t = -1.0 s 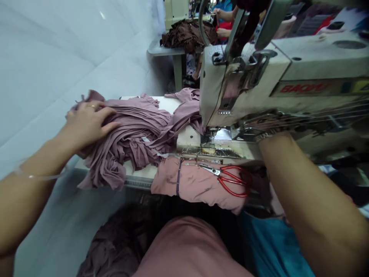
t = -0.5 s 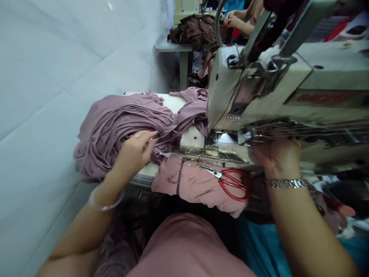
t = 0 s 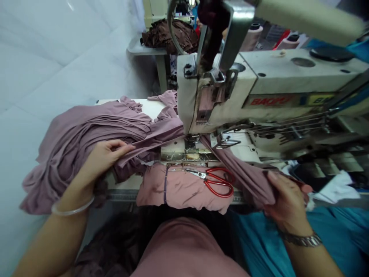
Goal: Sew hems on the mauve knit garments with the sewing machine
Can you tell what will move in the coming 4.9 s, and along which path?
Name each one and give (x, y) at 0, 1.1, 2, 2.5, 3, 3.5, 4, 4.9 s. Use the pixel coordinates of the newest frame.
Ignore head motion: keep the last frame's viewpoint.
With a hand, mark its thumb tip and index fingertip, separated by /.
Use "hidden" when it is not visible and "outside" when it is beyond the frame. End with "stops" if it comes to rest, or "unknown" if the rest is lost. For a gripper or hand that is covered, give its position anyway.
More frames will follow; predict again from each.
left hand: (132, 144)/(128, 146) (182, 163)/(188, 153) (180, 162)/(191, 152) (184, 164)/(192, 151) (184, 161)/(191, 149) (186, 164)/(190, 158) (186, 154)/(190, 149) (182, 156)/(190, 147)
right hand: (271, 172)/(268, 171) (207, 165)/(200, 153) (200, 166)/(195, 151) (199, 165)/(193, 151) (194, 163)/(192, 148) (197, 163)/(192, 157) (198, 155)/(192, 148) (199, 156)/(193, 147)

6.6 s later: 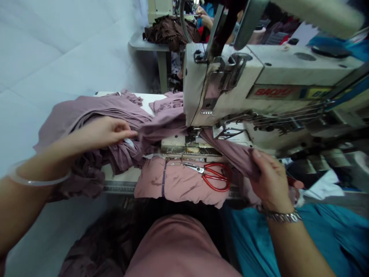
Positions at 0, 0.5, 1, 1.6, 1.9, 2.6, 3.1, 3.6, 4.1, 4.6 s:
left hand: (133, 130)/(127, 133) (161, 144)/(158, 136) (178, 162)/(177, 150) (177, 151)/(185, 142) (181, 146)/(188, 139) (186, 161)/(193, 152) (182, 158)/(191, 147) (181, 159)/(192, 147) (182, 157)/(191, 147) (183, 154)/(190, 144)
right hand: (251, 154)/(246, 155) (201, 167)/(196, 160) (199, 159)/(189, 146) (200, 161)/(198, 147) (211, 151)/(213, 146) (201, 162)/(197, 149) (199, 164)/(192, 152) (199, 164)/(193, 156) (196, 162)/(192, 149) (194, 157)/(192, 142)

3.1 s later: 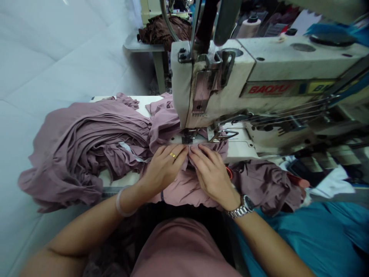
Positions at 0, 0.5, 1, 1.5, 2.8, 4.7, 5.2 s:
mauve knit garment: hidden hidden hidden hidden hidden (149, 129) (157, 133)
left hand: (179, 161)/(187, 149) (179, 162)/(189, 149) (179, 160)/(188, 149) (180, 157)/(187, 146) (185, 153)/(187, 145) (102, 129)/(107, 125) (126, 136)/(126, 138)
right hand: (197, 167)/(189, 154) (197, 167)/(190, 158) (194, 165)/(189, 151) (192, 159)/(188, 144) (193, 145)/(190, 144) (235, 144)/(235, 142) (235, 165)/(237, 164)

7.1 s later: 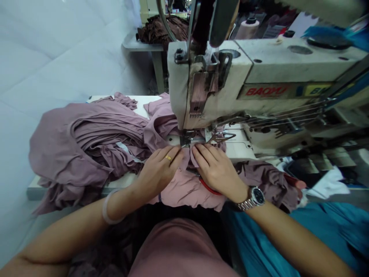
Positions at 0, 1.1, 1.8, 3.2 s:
left hand: (176, 164)/(185, 153) (178, 162)/(186, 150) (177, 159)/(186, 146) (183, 155)/(185, 147)
right hand: (197, 164)/(192, 149) (192, 166)/(188, 151) (191, 163)/(188, 148) (193, 153)/(187, 146)

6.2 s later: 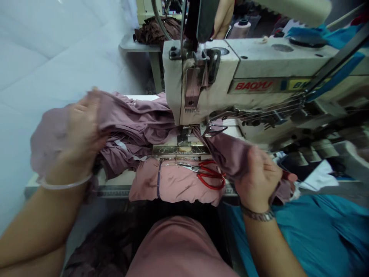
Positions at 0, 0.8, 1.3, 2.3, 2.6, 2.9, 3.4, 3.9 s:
mauve knit garment: (147, 117) (156, 125) (156, 125) (156, 124) (156, 125) (156, 124) stops
right hand: (241, 153)/(232, 154) (196, 161)/(191, 147) (191, 159)/(187, 147) (187, 157)/(185, 145) (186, 155)/(183, 142) (189, 156)/(183, 148) (187, 150)/(183, 144) (188, 147)/(183, 142)

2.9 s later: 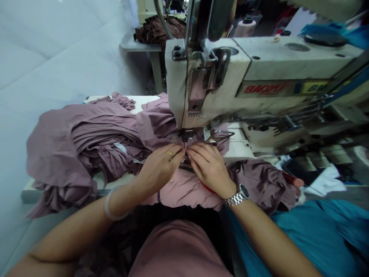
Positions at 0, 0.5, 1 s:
right hand: (191, 160)/(185, 152) (189, 154)/(184, 148) (190, 151)/(185, 145)

